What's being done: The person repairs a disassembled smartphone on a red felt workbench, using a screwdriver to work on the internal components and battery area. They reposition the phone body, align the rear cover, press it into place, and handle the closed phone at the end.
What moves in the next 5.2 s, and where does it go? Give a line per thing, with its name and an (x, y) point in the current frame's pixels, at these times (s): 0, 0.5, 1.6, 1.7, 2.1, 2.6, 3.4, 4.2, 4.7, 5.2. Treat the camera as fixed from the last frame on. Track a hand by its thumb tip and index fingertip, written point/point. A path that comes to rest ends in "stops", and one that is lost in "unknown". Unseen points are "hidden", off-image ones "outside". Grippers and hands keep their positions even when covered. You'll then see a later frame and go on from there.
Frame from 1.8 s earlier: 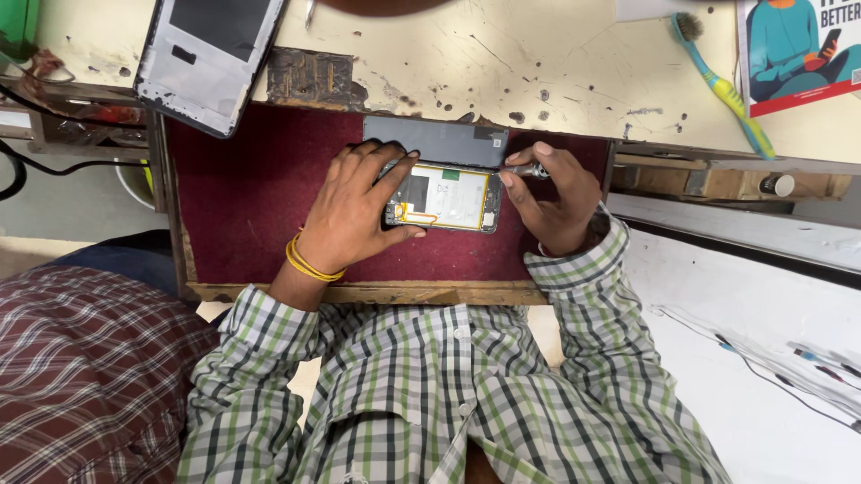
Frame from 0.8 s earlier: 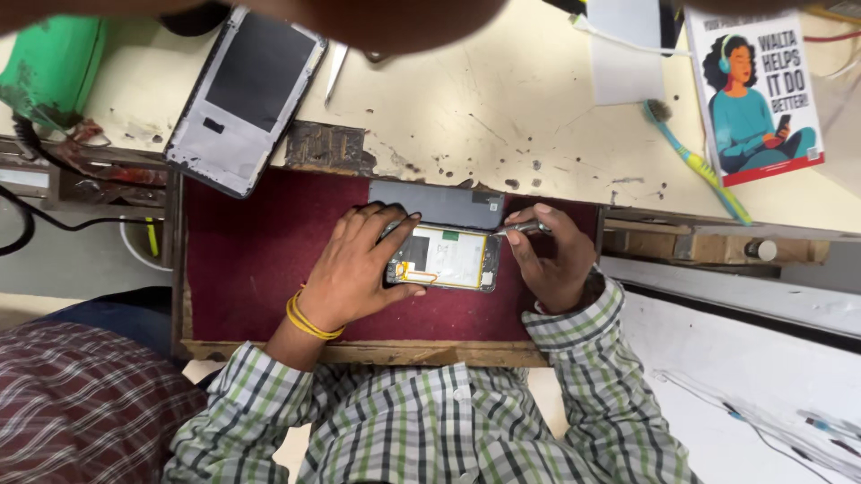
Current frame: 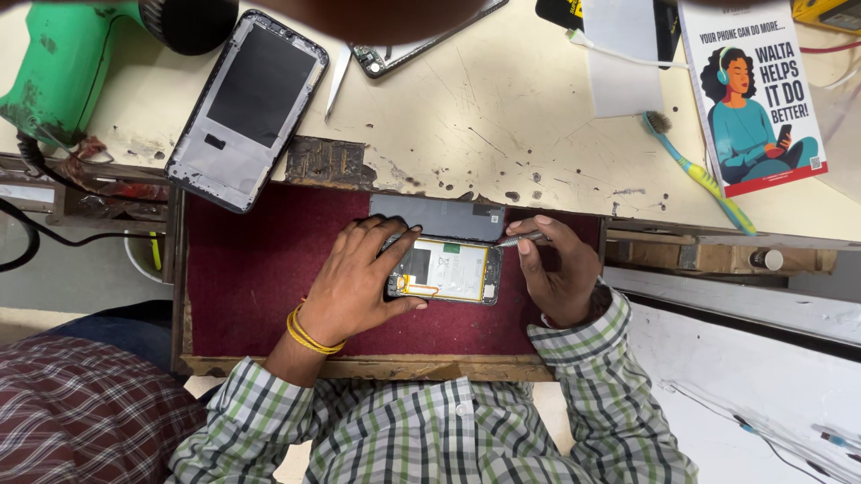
silver precision screwdriver: (527, 238) (528, 242) (530, 248) (529, 248) (527, 252) (527, 256) (532, 257) (530, 255) (518, 246) (523, 240)
right hand: (521, 241)/(541, 216) (516, 243)/(539, 221) (522, 250)/(542, 230) (523, 251)/(545, 227) (523, 254)/(542, 240) (528, 256)/(542, 237) (523, 253)/(552, 225) (518, 255)/(540, 234) (509, 243)/(530, 219) (517, 241)/(533, 206)

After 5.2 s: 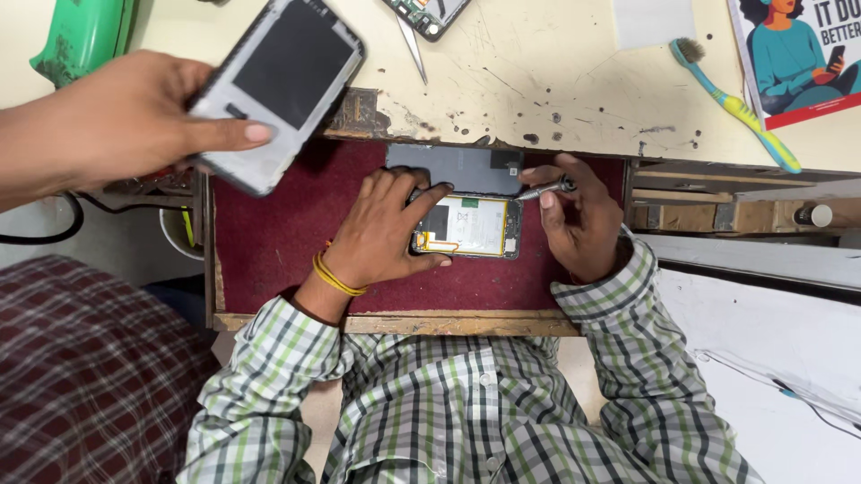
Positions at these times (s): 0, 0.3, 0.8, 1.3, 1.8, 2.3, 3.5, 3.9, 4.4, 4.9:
silver precision screwdriver: (548, 188) (550, 192) (553, 195) (557, 188) (583, 179) (599, 174) (575, 186) (555, 193) (568, 193) (569, 209)
left hand: (446, 264)/(446, 185) (455, 264)/(448, 192) (447, 236)/(445, 190) (502, 219)/(501, 195) (517, 214)/(507, 205) (516, 203)/(505, 195) (379, 189)/(378, 182) (355, 203)/(355, 185) (449, 269)/(440, 201) (447, 272)/(438, 205)
right hand: (542, 190)/(560, 150) (544, 195)/(564, 158) (544, 193)/(574, 149) (553, 189)/(583, 152) (577, 179)/(624, 146) (592, 176)/(645, 147) (569, 186)/(613, 151) (544, 194)/(576, 160) (556, 192)/(587, 157) (554, 210)/(580, 183)

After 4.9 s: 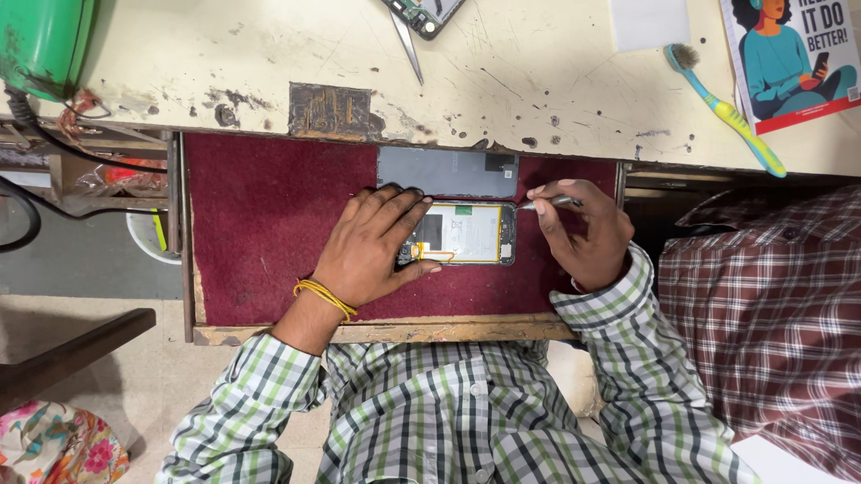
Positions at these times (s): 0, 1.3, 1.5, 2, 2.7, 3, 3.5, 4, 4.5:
silver precision screwdriver: (554, 202) (555, 212) (547, 211) (543, 213) (540, 210) (552, 206) (541, 211) (538, 208) (534, 210)
right hand: (539, 203)/(565, 175) (560, 218)/(568, 204) (551, 213)/(567, 194) (540, 222)/(582, 224) (555, 217)/(540, 202) (547, 226)/(566, 192) (544, 222)/(557, 212) (555, 224)/(542, 210) (550, 219)/(538, 196)

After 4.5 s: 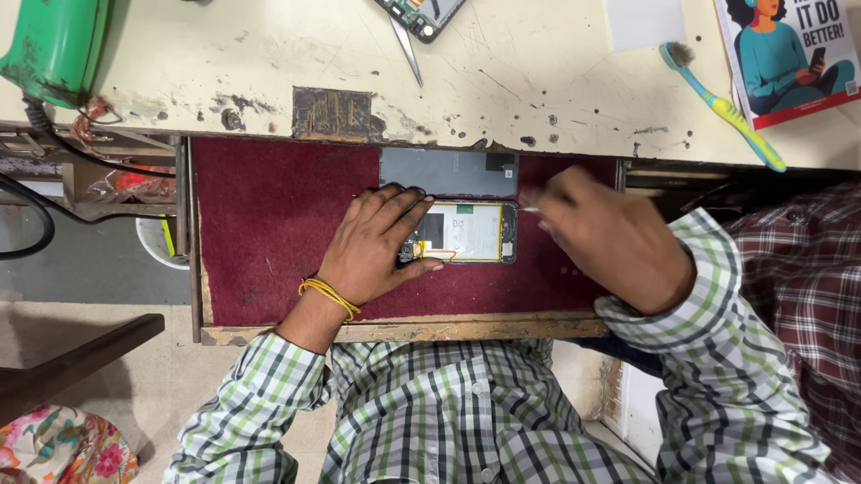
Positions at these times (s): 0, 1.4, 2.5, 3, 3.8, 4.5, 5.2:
silver precision screwdriver: (535, 208) (593, 219) (552, 226) (522, 222) stops
left hand: (436, 268)/(426, 200) (514, 214)/(502, 205) (341, 208)/(333, 193) (417, 269)/(395, 198) (417, 265)/(398, 197) (416, 264)/(398, 198) (413, 262)/(394, 187)
right hand: (552, 217)/(539, 195) (591, 229)/(598, 209) (545, 232)/(555, 217) (521, 237)/(544, 227) (535, 243)/(538, 229) (538, 240)/(529, 210) (532, 248)/(529, 204)

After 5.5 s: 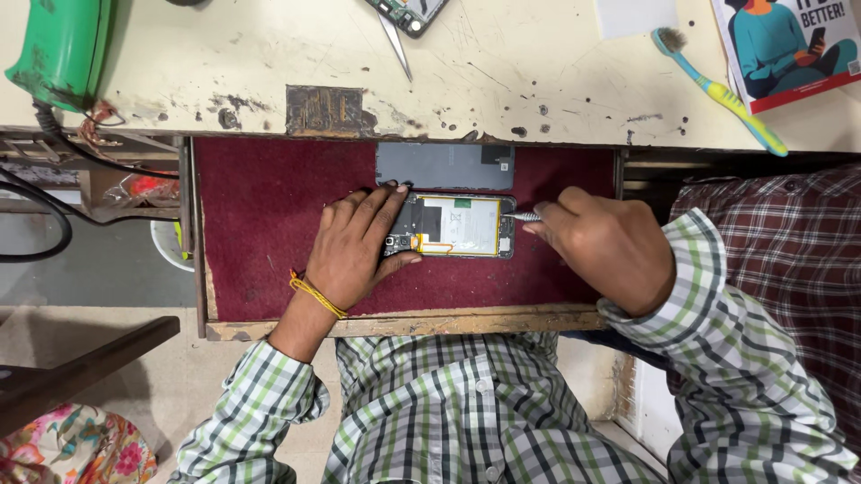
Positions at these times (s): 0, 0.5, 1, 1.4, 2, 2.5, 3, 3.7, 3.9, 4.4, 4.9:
silver precision screwdriver: (530, 216) (541, 221) (553, 232) (545, 237) (532, 236) (520, 235) (522, 232) (532, 232) (523, 234) (536, 238) (557, 243)
left hand: (418, 260)/(398, 184) (479, 234)/(482, 193) (383, 226)/(381, 217) (445, 243)/(443, 224) (455, 245)/(453, 235) (347, 208)/(347, 179) (440, 268)/(428, 214) (439, 263)/(427, 212) (438, 262)/(427, 211) (462, 260)/(453, 213) (462, 247)/(465, 238)
right hand: (539, 234)/(556, 223) (555, 238)/(546, 229) (567, 245)/(559, 225) (557, 248)/(552, 228) (523, 271)/(522, 259) (542, 264)/(525, 242) (541, 247)/(528, 228) (538, 261)/(548, 223) (537, 257)/(536, 225) (562, 257)/(546, 240) (567, 254)/(568, 236)

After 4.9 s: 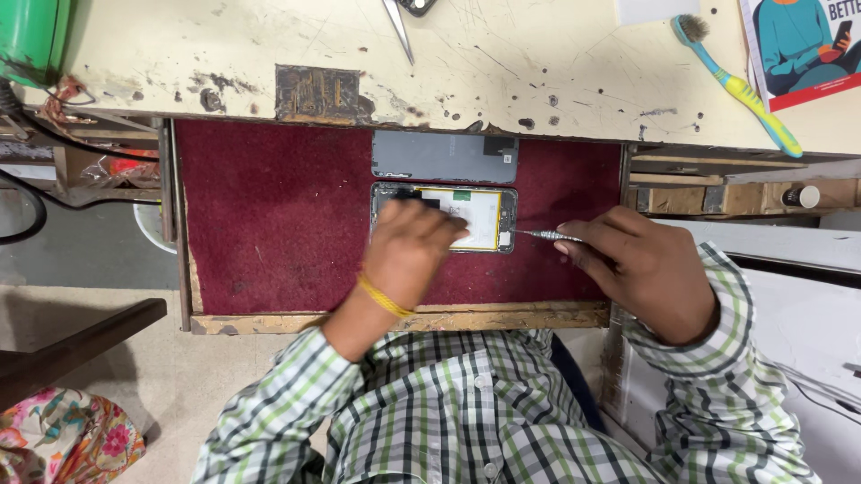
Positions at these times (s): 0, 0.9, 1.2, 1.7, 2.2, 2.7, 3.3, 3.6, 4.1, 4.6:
silver precision screwdriver: (556, 237) hidden hidden (536, 227) (533, 229) (532, 232) (559, 232) (569, 232) (598, 230) (549, 256)
left hand: (458, 238)/(461, 229) (414, 259)/(391, 181) (414, 258)/(394, 183) (414, 255)/(395, 182) (414, 256)/(395, 183) (413, 256)/(396, 181) (491, 244)/(497, 230) (506, 238)/(498, 232) (508, 230)/(498, 220) (366, 214)/(354, 207)
right hand: (565, 248)/(568, 230) (536, 269)/(529, 253) (553, 242)/(536, 220) (540, 252)/(563, 215) (538, 248)/(571, 240) (546, 256)/(557, 242) (573, 250)/(566, 231) (586, 248)/(582, 229) (599, 244)/(603, 224) (550, 267)/(553, 250)

